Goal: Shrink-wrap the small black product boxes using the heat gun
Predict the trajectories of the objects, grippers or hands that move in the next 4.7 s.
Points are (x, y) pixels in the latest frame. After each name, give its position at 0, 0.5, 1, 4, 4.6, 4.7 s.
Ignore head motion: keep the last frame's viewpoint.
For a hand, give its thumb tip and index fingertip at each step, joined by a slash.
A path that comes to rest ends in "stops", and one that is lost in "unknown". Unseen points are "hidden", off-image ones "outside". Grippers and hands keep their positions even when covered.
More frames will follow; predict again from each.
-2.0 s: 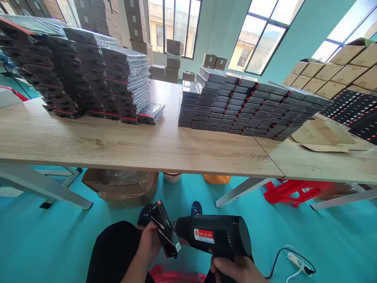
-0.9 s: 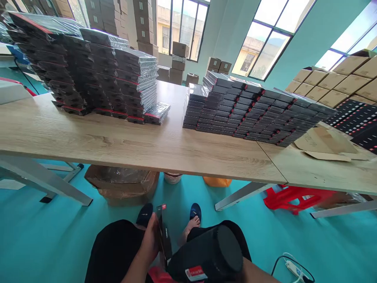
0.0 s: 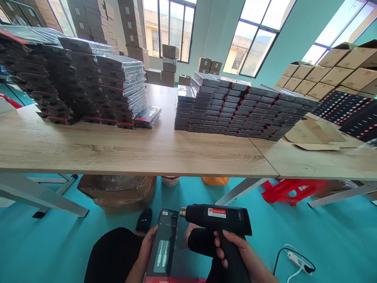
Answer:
left hand: (162, 224)/(173, 222) (157, 226)/(159, 219) (161, 227)/(163, 221) (148, 231)/(148, 222) unknown
right hand: (221, 228)/(214, 234) (202, 258)/(199, 255) (196, 242)/(198, 249) (227, 256)/(221, 257) (218, 270)/(218, 278) (218, 259)/(217, 269)

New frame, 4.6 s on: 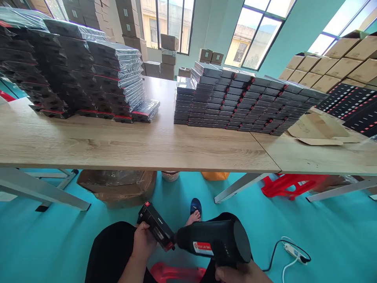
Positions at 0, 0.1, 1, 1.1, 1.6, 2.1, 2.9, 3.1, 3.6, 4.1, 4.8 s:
right hand: (218, 264)/(218, 271) (218, 253)/(217, 262) (224, 235)/(220, 237) (219, 242)/(217, 247) (206, 246)/(208, 251) (228, 224)/(224, 229) (206, 242)/(204, 241) (208, 240)/(206, 239) (209, 242)/(206, 240) (204, 245)/(202, 244) (199, 247)/(197, 245)

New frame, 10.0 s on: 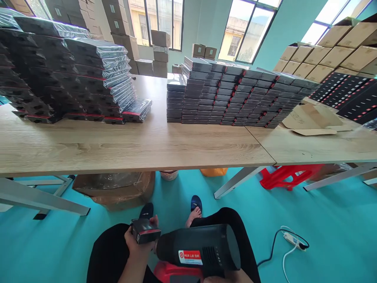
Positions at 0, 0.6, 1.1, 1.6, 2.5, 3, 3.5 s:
left hand: (137, 223)/(142, 217) (138, 224)/(145, 212) (142, 223)/(148, 212) (139, 218)/(147, 210) (146, 222)/(150, 211) (149, 223)/(151, 214) (155, 221)/(155, 212)

